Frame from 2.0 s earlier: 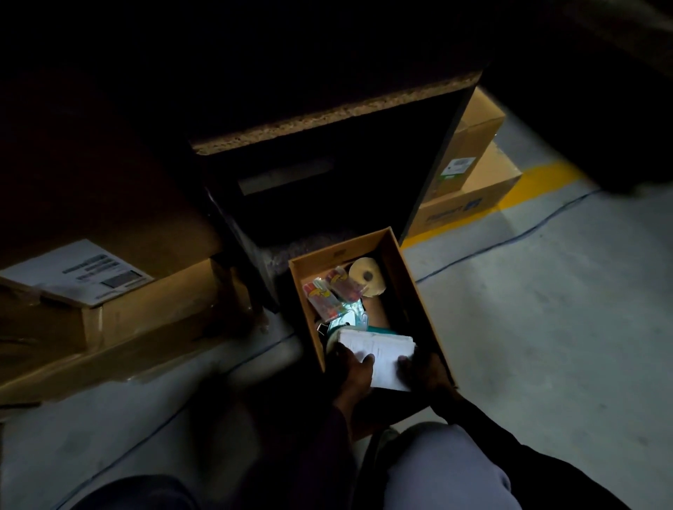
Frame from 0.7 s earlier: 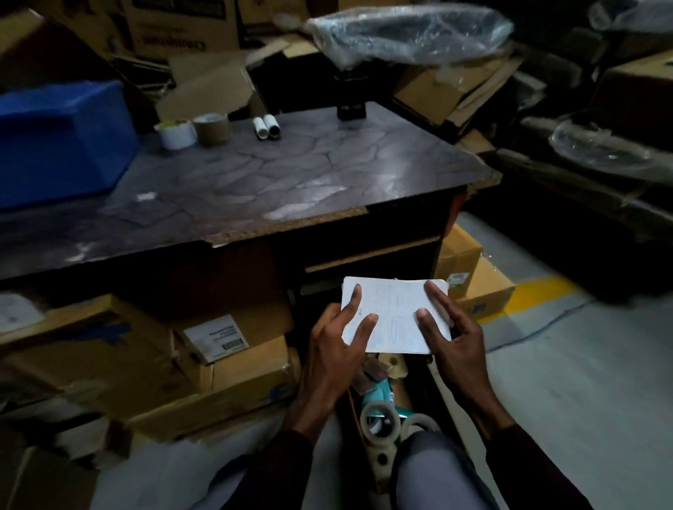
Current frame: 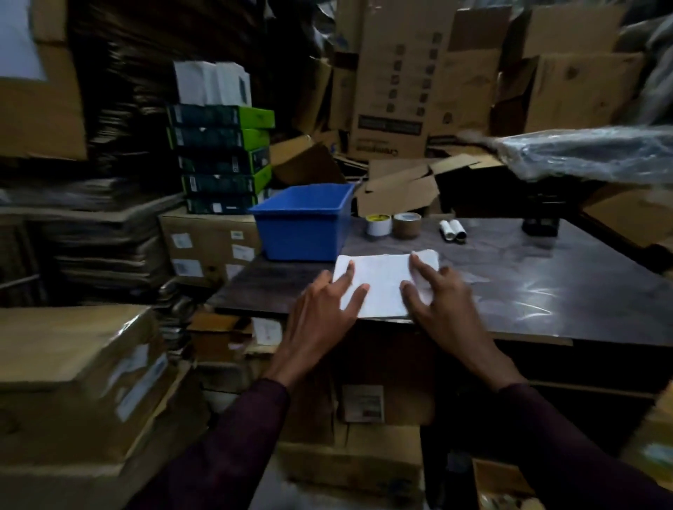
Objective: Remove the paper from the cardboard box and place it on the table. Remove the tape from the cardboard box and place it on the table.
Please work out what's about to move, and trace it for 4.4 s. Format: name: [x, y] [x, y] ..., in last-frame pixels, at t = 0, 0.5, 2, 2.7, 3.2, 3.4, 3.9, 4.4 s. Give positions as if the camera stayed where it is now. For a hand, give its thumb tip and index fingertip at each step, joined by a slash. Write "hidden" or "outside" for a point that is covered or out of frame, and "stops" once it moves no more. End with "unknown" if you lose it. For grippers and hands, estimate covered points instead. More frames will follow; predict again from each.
stack of white paper: [385, 285] [314, 287] stops
left hand: [365, 283]/[350, 256] [297, 286]/[295, 274] [451, 399]/[452, 362] outside outside outside outside outside
right hand: [405, 282]/[412, 253] [329, 286]/[340, 270] [522, 391]/[522, 362] outside outside outside outside outside

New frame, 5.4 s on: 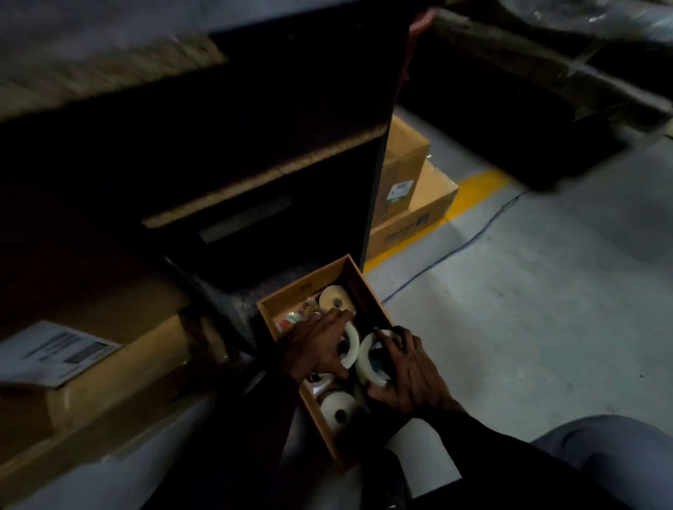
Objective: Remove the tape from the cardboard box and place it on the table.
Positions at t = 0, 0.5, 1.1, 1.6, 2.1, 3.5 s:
clear tape roll: [334, 345] [238, 372] hidden outside outside hidden
clear tape roll: [381, 360] [342, 305] hidden outside outside hidden
left hand: [347, 375]/[350, 316] [287, 423]/[267, 278] unknown
right hand: [366, 387]/[376, 331] [336, 345]/[323, 245] unknown

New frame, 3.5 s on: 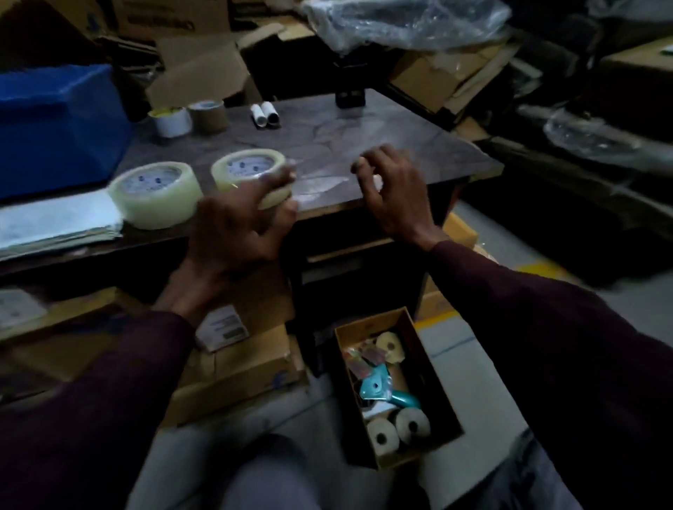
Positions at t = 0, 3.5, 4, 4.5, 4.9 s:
white label roll: [382, 436] [382, 436] [389, 414] [399, 386] [401, 333]
white label roll: [412, 425] [412, 425] [422, 398] [433, 365] [453, 312]

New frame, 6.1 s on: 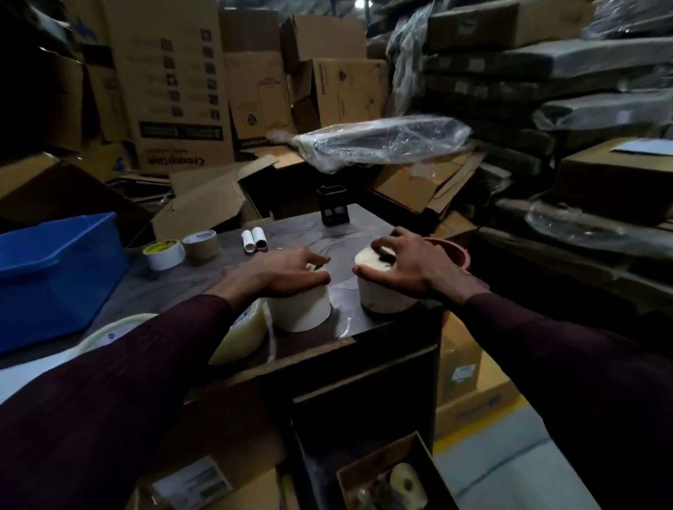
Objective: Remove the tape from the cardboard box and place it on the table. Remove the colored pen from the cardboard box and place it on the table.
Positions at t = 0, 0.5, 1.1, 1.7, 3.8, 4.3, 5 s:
white label roll: [299, 298] [304, 294] [311, 291] [309, 294] hidden [306, 290] [306, 290]
pen pack with red and green pens: outside outside outside outside hidden hidden [392, 496]
pen pack with purple and red pens: [388, 497] [388, 497] [388, 497] [388, 497] hidden hidden [444, 463]
left hand: [332, 271]/[330, 255] [327, 260]/[328, 245] [331, 255]/[324, 241] [331, 254]/[320, 252] unknown
right hand: [356, 267]/[373, 249] [356, 252]/[363, 239] [360, 250]/[367, 244] [361, 241]/[368, 235] unknown

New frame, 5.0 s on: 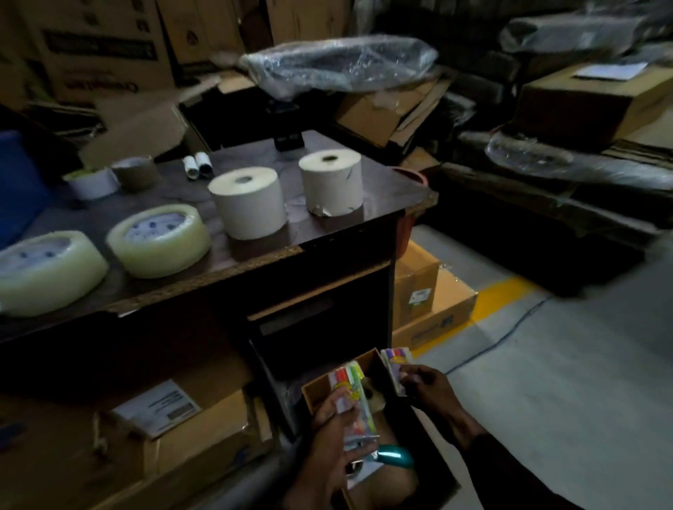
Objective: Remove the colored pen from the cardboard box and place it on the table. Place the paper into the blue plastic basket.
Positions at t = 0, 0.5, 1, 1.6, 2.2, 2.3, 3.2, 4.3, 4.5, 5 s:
pen pack with red and green pens: [352, 402] [303, 396] [26, 250] [56, 185] [119, 200] [120, 197] [130, 215] [127, 221] stops
pen pack with purple and red pens: [397, 369] [434, 349] [288, 187] [170, 137] [196, 170] [186, 165] [174, 205] [177, 210] stops
left hand: [359, 404]/[352, 389] [318, 417]/[314, 368] [79, 272]/[106, 208] [58, 197]/[80, 173] [126, 210]/[135, 194] [128, 209]/[133, 194] [147, 225]/[130, 202] outside outside outside
right hand: [405, 382]/[398, 384] [442, 337]/[433, 334] [316, 192]/[297, 148] [176, 127]/[174, 131] [204, 162]/[199, 165] [196, 161]/[191, 157] [177, 205]/[180, 211] outside/[150, 35] [127, 18]/[151, 67] outside/[7, 155]

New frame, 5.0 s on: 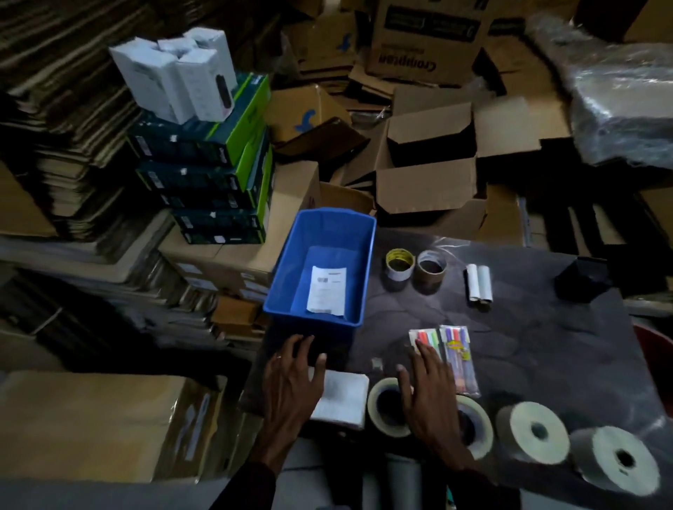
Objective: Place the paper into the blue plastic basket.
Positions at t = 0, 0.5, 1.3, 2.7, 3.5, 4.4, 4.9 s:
stack of white paper: [334, 397] [331, 398] [332, 397] [335, 346] [332, 306] [323, 272] [327, 286]
left hand: [322, 356]/[310, 342] [306, 390]/[293, 391] [314, 397]/[308, 401] [308, 350]/[297, 327] [320, 288]/[322, 262] [311, 279]/[314, 260] [311, 292]/[320, 276]
right hand: [403, 370]/[409, 353] [355, 378]/[363, 378] [354, 392]/[365, 371] [361, 334]/[359, 324] [356, 291]/[350, 286] [336, 278]/[340, 261] [340, 289]/[342, 281]

